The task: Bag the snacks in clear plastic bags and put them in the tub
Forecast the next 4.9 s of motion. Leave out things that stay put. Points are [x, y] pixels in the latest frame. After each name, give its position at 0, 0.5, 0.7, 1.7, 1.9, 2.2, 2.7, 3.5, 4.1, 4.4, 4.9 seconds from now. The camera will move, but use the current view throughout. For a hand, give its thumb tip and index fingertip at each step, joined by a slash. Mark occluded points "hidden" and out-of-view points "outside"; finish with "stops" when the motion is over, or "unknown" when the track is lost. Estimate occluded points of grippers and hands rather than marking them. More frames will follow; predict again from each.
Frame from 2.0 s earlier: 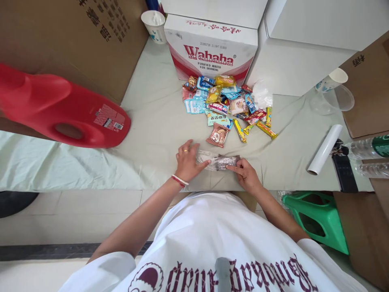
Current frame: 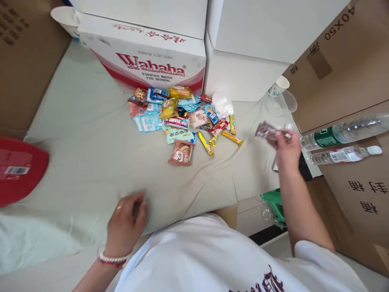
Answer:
dark snack packet in clear bag: [267, 132] [276, 97] [274, 105] [271, 113] stops
clear plastic bag: hidden hidden hidden [200, 158] [185, 186] [184, 198] [200, 190] [184, 189] [189, 197] [170, 209] [185, 187]
left hand: [147, 202]/[148, 196] [141, 212]/[149, 197] [141, 210]/[147, 199] [170, 190]/[172, 182] [180, 182]/[181, 180] [186, 193]/[183, 176] [186, 198]/[191, 197] [172, 176]/[168, 179] [180, 184]/[177, 188] [173, 172]/[182, 177] [190, 185]/[191, 177]
right hand: [276, 132]/[281, 129] [288, 84]/[282, 91] [277, 93]/[279, 97] [207, 160]/[213, 157] [193, 180]/[199, 176] [195, 185]/[195, 182] [208, 171]/[213, 166] [202, 181]/[203, 177] [227, 166]/[228, 159] [186, 187]/[187, 182] [196, 166]/[202, 170]

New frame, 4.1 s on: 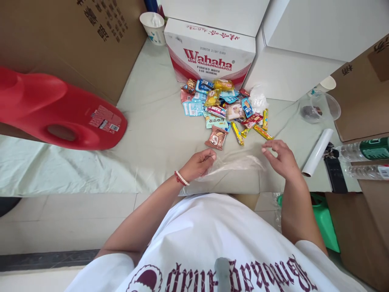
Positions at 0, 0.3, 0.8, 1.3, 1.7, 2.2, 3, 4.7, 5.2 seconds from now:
clear plastic bag: [231, 165] [219, 168] [226, 159] [224, 159] [235, 160] [229, 164] [229, 164] [229, 164] [223, 172]
brown snack packet: [216, 138] [216, 138] [216, 138] [216, 138] [216, 138] [216, 138] [224, 135] [222, 160] [222, 160]
pale pink snack packet: [235, 111] [235, 111] [235, 111] [235, 111] [235, 111] [233, 112] hidden [242, 121] [242, 121]
left hand: [220, 157]/[214, 161] [219, 144]/[221, 153] [227, 160]/[225, 156] [202, 145]/[198, 154] [215, 165]/[220, 159] [214, 176]/[220, 165] [208, 176]/[214, 166] [188, 174]/[188, 157] [200, 189]/[203, 180]
right hand: [260, 152]/[261, 147] [225, 160]/[223, 158] [231, 148]/[234, 153] [249, 146]/[251, 151] [256, 141]/[257, 140] [234, 115]/[230, 106] [228, 136]/[229, 132] [306, 104]/[303, 101] [241, 190]/[234, 189]

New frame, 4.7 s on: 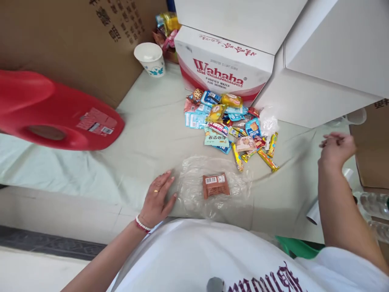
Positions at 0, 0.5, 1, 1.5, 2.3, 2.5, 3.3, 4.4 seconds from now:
clear plastic bag: [214, 189] [212, 201] [214, 179] [220, 188] [213, 183] [207, 179] [222, 185] [218, 175]
brown snack packet: [216, 185] [216, 185] [216, 185] [216, 185] [213, 181] [208, 179] [218, 183] [217, 174]
left hand: [173, 195]/[175, 179] [183, 215]/[189, 204] [179, 163]/[181, 161] [204, 175]/[208, 172] [208, 166]/[207, 150] [196, 166]/[197, 163] [215, 180]/[213, 164] [211, 176]/[218, 167]
right hand: [326, 141]/[322, 135] [229, 228]/[221, 224] [245, 173]/[245, 166] [221, 163]/[220, 162] [212, 175]/[208, 170] [210, 188]/[202, 179] [236, 189]/[233, 184] [225, 182]/[220, 172]

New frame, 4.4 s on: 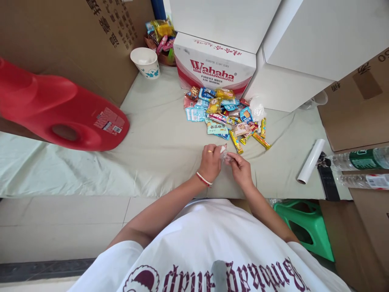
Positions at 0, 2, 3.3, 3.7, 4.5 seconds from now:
left hand: [219, 157]/[223, 149] [181, 170]/[184, 164] [210, 158]/[207, 164] [218, 158]/[213, 163] [207, 150]/[202, 156]
right hand: [231, 159]/[226, 153] [320, 101]/[315, 99] [237, 163]/[240, 165] [223, 162]/[225, 161] [224, 166]/[223, 167]

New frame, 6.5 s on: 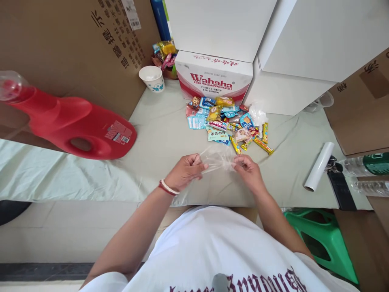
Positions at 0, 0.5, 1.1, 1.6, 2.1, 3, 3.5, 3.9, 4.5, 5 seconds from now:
clear plastic bag: [218, 160] [222, 167] [230, 167] [229, 163] [216, 165] [212, 168] [212, 168] [214, 173] [212, 161] [214, 161]
pink and white wafer packet: [218, 125] [218, 125] [218, 125] [218, 125] [218, 125] [224, 128] [215, 161] [215, 164] stops
left hand: [211, 165]/[193, 167] [193, 154]/[202, 164] [227, 158]/[224, 162] [209, 149]/[206, 158] [192, 154]/[192, 157] [200, 182]/[203, 168] [190, 167]/[193, 159] [206, 193]/[205, 173] [170, 153]/[168, 153] [211, 167]/[218, 160]
right hand: [231, 164]/[233, 165] [231, 159]/[235, 161] [230, 177]/[233, 180] [251, 163]/[253, 164] [237, 162]/[241, 154] [232, 132]/[229, 125] [226, 170]/[222, 159] [235, 190]/[230, 190] [239, 146]/[238, 144] [214, 148]/[212, 146]

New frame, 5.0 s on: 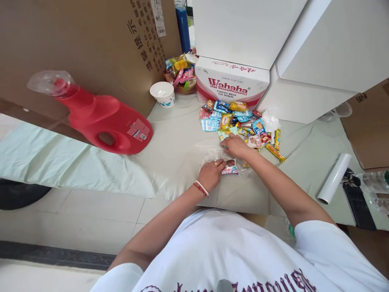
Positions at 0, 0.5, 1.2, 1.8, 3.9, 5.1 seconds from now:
clear plastic bag: [229, 163] [229, 167] [223, 169] [241, 165] hidden hidden
white paper cup with blue print: [163, 94] [163, 94] [163, 94] [163, 94] [163, 94] [221, 174]
left hand: [222, 169]/[229, 163] [224, 168]/[227, 166] [206, 161]/[203, 162] [228, 167]/[229, 166] [189, 132]/[186, 127] [211, 184]/[219, 173]
right hand: [225, 150]/[223, 148] [229, 156]/[227, 153] [233, 175]/[221, 171] [245, 166]/[246, 156] [325, 118]/[326, 126] [220, 180]/[218, 169]

